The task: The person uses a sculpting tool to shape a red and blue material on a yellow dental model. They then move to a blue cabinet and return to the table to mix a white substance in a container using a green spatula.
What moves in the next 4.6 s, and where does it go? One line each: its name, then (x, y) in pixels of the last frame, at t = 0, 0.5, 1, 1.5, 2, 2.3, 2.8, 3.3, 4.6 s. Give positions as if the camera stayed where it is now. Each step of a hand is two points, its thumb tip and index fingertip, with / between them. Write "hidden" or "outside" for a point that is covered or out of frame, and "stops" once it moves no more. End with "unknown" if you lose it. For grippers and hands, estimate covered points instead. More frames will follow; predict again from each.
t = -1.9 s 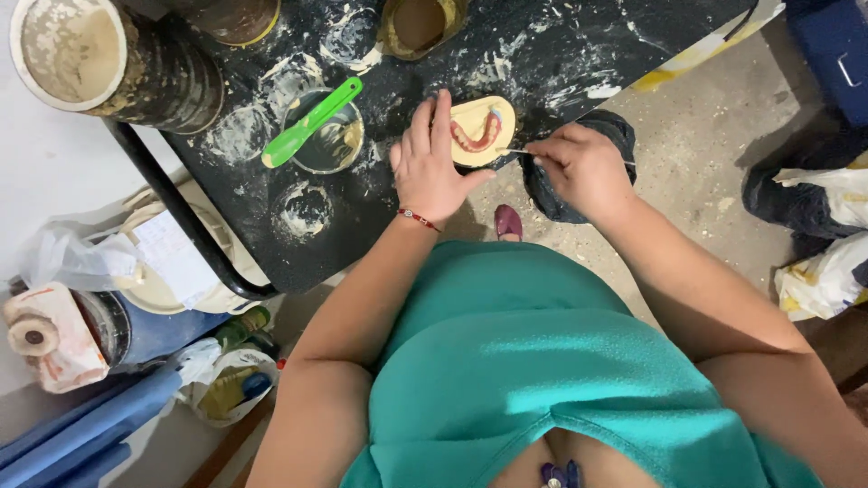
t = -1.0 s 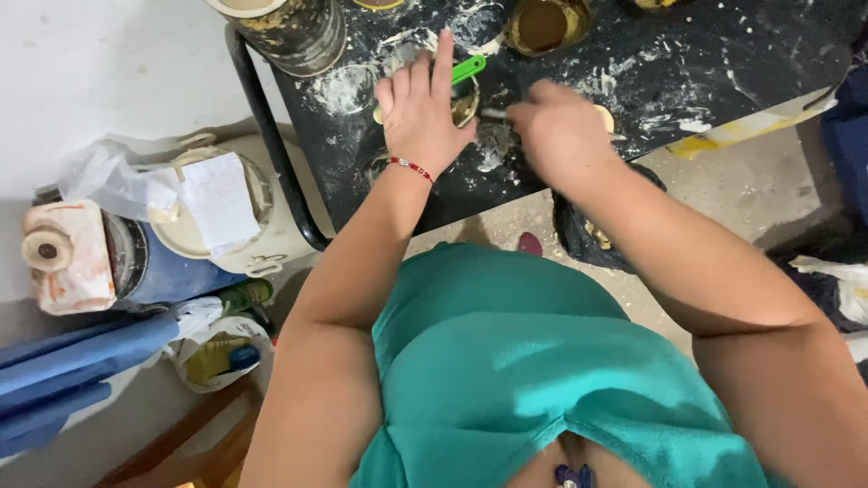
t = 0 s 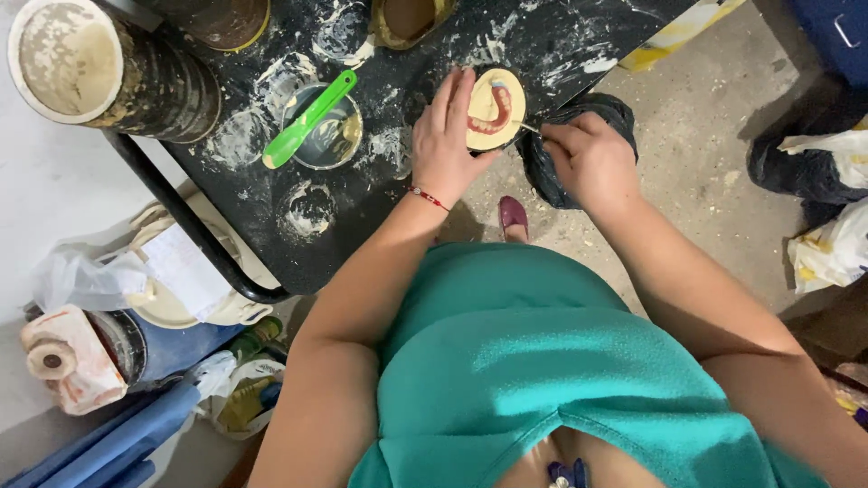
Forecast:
yellow dental model with red denture: (492, 108) (482, 112) (482, 112) (482, 112) (467, 106) stops
metal sculpting tool: (549, 136) (488, 165) (377, 147) (570, 103) (518, 61) (525, 61) (532, 128) (506, 165) (485, 209)
left hand: (501, 155)/(467, 74) (423, 182)/(377, 113) (367, 143)/(297, 72) (466, 185)/(437, 98) (506, 212)/(447, 124) (493, 206)/(432, 129) (477, 217)/(428, 143) (450, 234)/(407, 164) (442, 230)/(422, 177)
right hand: (548, 143)/(543, 127) (490, 168)/(486, 157) (430, 159)/(395, 146) (577, 93)/(553, 107) (510, 39)/(503, 60) (521, 74)/(512, 56) (534, 139)/(527, 127) (506, 175)/(501, 158) (481, 188)/(472, 187)

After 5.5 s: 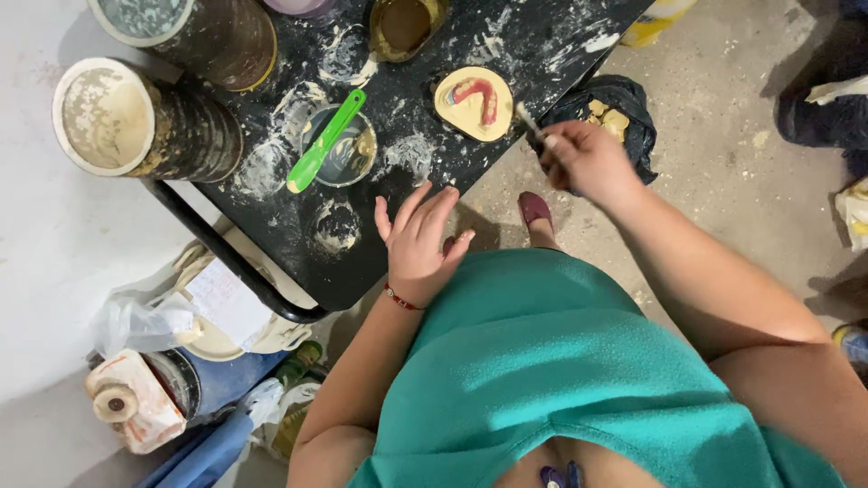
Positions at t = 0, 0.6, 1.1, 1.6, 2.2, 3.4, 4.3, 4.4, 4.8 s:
yellow dental model with red denture: (473, 103) (473, 103) (473, 103) (473, 103) (479, 92) (591, 62) outside outside outside
metal sculpting tool: (545, 141) (466, 144) (393, 147) outside outside stops
left hand: (474, 229)/(457, 190) (375, 151)/(304, 92) (385, 149)/(306, 89) (437, 155)/(369, 112) (530, 107)/(412, 95) (592, 109)/outside outside outside outside
right hand: (553, 143)/(546, 139) (412, 162)/(393, 154) (397, 143)/(397, 148) (581, 1)/outside (530, 69)/(505, 45) (781, 251)/(794, 228) outside outside outside

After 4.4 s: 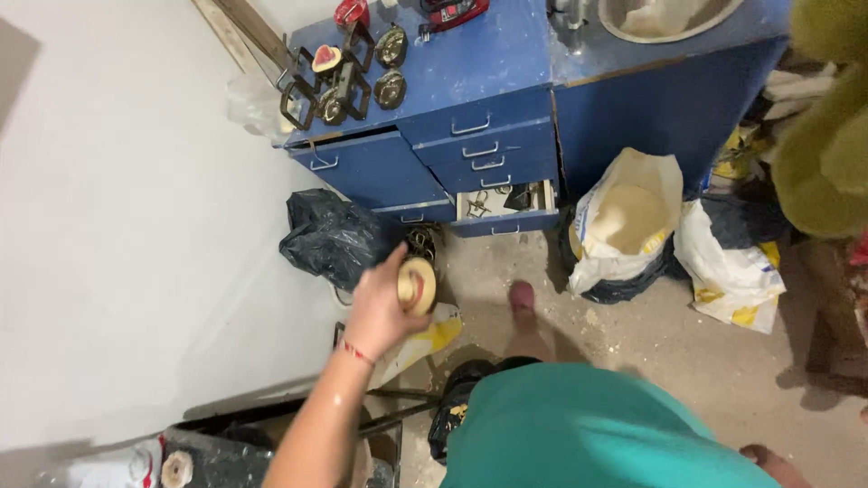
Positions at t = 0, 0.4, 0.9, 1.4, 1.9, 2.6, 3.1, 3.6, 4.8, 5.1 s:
yellow dental model with red denture: (415, 286) (390, 95) (398, 35) (399, 44) (385, 43) (385, 43) hidden hidden hidden hidden
left hand: (433, 321)/(405, 243) (391, 127)/(385, 62) (390, 58)/(404, 15) (392, 68)/(407, 30) (398, 131)/(403, 115) (463, 356)/(445, 351) outside outside outside outside
right hand: (726, 461)/(736, 455) (661, 362)/(674, 360) (612, 283)/(627, 283) (615, 286)/(631, 290) (616, 205)/(624, 209) (580, 212)/(567, 213) (520, 326)/(500, 326) (456, 481)/(439, 486) outside outside

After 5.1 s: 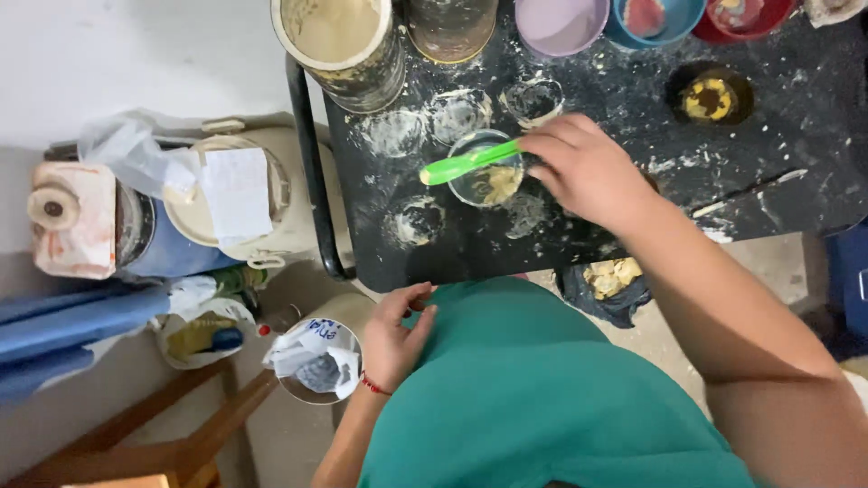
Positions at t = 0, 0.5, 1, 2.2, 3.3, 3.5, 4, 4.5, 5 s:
green spatula: (472, 161) (539, 122) (591, 218) (584, 231) (503, 214) (510, 213) (571, 197) (502, 207) (497, 214)
clear plastic mixing cup: (486, 169) (486, 169) (528, 205) (531, 221) stops
tall white-rimmed canister of plaster powder: (342, 47) (342, 47) (342, 47) (421, 210) (449, 214) (450, 211) (442, 200) (453, 212) (454, 212)
left hand: (434, 309)/(430, 286) (434, 204)/(427, 174) (488, 207)/(491, 184) (437, 294)/(403, 271) (459, 289)/(438, 263) (459, 286)/(439, 262) (449, 270)/(424, 246) (469, 284)/(447, 259) (468, 287)/(451, 263)
right hand: (528, 172)/(520, 144) (532, 135)/(529, 130) (584, 226)/(571, 223) (614, 255)/(631, 236) (525, 201)/(517, 202) (539, 200)/(530, 200) (601, 209)/(596, 201) (513, 230)/(503, 217) (520, 206)/(514, 203)

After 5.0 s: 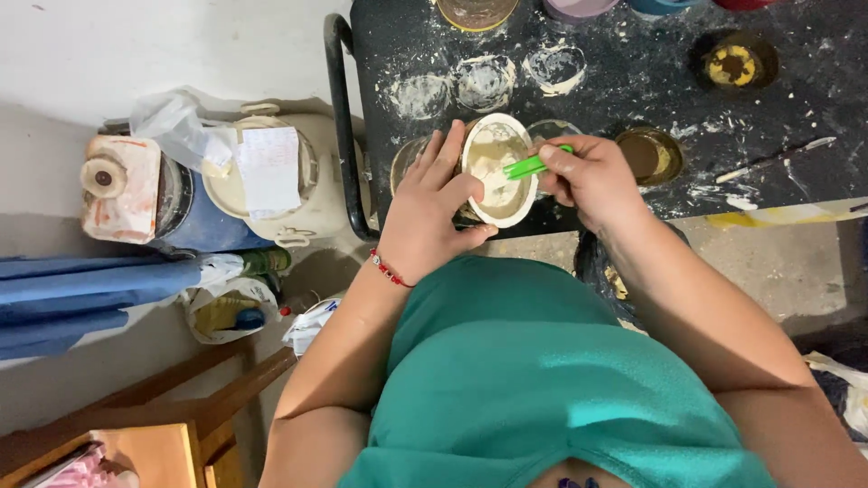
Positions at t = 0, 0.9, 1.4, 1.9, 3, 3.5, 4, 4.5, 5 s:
green spatula: (519, 169) (563, 152) (508, 174) (526, 174) (586, 167) (556, 141) (519, 173) (599, 134) (591, 156)
tall white-rimmed canister of plaster powder: (477, 171) (467, 159) (477, 175) (477, 174) (464, 162) (475, 172) (475, 173) (469, 162) (464, 159)
left hand: (489, 227)/(474, 197) (474, 210)/(451, 184) (488, 234)/(475, 203) (489, 232)/(474, 202) (473, 217)/(451, 190) (489, 229)/(471, 200) (487, 229)/(471, 203) (482, 215)/(458, 189) (472, 212)/(450, 188)
right hand: (542, 151)/(537, 150) (595, 184)/(587, 171) (511, 177)/(507, 168) (548, 156)/(544, 153) (609, 167)/(601, 158) (591, 142)/(582, 126) (545, 156)/(540, 152) (653, 117)/(637, 120) (613, 161)/(610, 147)

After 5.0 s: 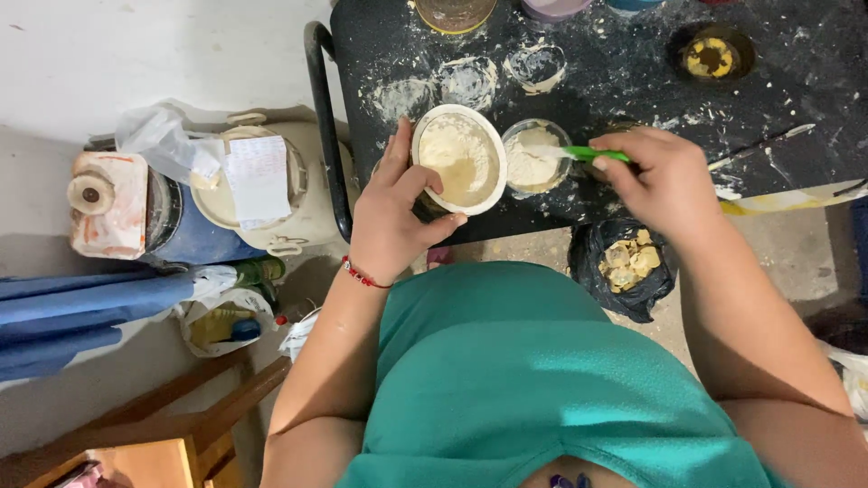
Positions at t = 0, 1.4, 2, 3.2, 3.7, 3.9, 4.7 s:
green spatula: (575, 153) (557, 179) stops
tall white-rimmed canister of plaster powder: (450, 161) (346, 1) (352, 8) stops
purple bowl: (555, 7) (555, 7) (579, 65) (594, 115) (592, 110) (592, 109) outside
left hand: (460, 214)/(436, 191) (349, 31)/(326, 22) (495, 179)/(489, 151) (490, 216)/(483, 179) (486, 222)/(480, 185) (482, 220)/(474, 184) (430, 222)/(417, 190)
right hand: (596, 157)/(593, 143) (563, 45)/outside (593, 110)/(612, 90) (617, 160)/(629, 143) (613, 155)/(621, 140) (613, 155)/(622, 139) (555, 25)/(569, 20)

